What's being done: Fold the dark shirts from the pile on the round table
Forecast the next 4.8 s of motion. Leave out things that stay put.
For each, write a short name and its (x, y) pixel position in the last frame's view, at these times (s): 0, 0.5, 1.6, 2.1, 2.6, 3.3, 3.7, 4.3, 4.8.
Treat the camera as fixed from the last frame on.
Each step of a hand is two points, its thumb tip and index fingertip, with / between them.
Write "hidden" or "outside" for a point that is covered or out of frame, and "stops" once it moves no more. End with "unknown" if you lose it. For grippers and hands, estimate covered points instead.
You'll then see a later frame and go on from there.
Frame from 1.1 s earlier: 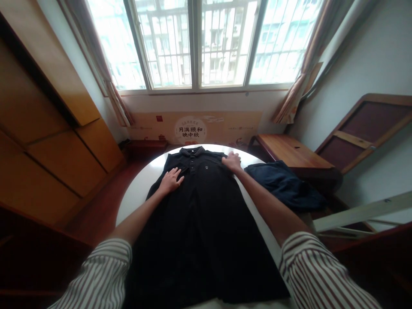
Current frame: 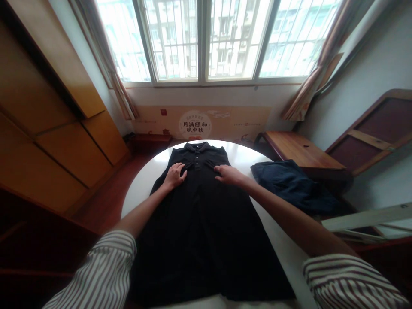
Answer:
black polo shirt: (203, 206) (201, 208) (202, 211) (202, 207) (202, 210) (202, 204) (201, 170) (201, 169) (201, 167)
left hand: (186, 172)/(185, 166) outside/(173, 276) (107, 283)/(109, 292) (103, 261)/(110, 268) (95, 271)/(96, 273) (110, 234)/(114, 231) (157, 141)/(157, 142) (172, 144)/(173, 143) (166, 186)/(175, 182)
right hand: (216, 179)/(213, 172) (267, 294)/(248, 258) (306, 287)/(290, 268) (321, 268)/(305, 260) (326, 282)/(313, 275) (308, 247)/(296, 237) (242, 141)/(243, 142) (223, 150)/(224, 146) (240, 185)/(237, 187)

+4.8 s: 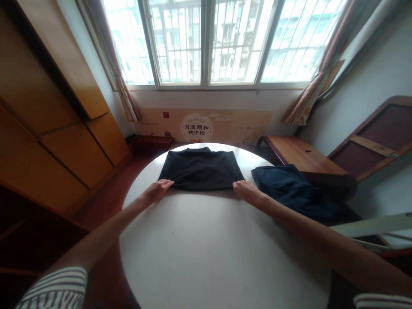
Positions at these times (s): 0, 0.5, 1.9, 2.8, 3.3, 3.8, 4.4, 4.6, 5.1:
black polo shirt: (201, 170) (204, 226) (203, 219) (206, 218) (205, 218) (205, 218) (215, 224) (213, 223) (214, 226)
left hand: (165, 188)/(175, 185) (151, 245)/(158, 239) (166, 178)/(166, 175) (211, 181)/(204, 181) (207, 178)/(200, 179) (206, 134)/(201, 133) (214, 170)/(210, 171) (218, 176)/(214, 176) (226, 176)/(227, 174)

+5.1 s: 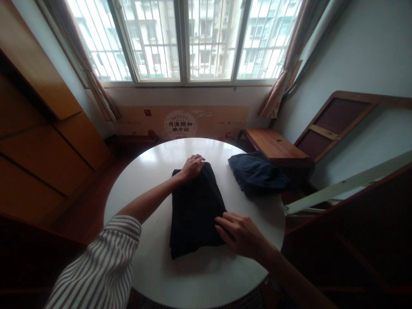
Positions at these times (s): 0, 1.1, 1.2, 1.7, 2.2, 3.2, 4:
black polo shirt: (196, 209) (200, 208) (200, 207) (201, 207) (200, 212) (194, 195) (257, 169)
left hand: (206, 165)/(207, 163) (182, 190)/(169, 182) (184, 191)/(170, 181) (184, 194)/(184, 185) (179, 210)/(179, 184) (182, 185)/(179, 179) unknown
right hand: (218, 226)/(213, 221) (208, 183)/(214, 184) (205, 185)/(213, 186) (211, 187)/(214, 176) (221, 206)/(215, 180) (206, 188)/(209, 178) (274, 163)/(279, 162)

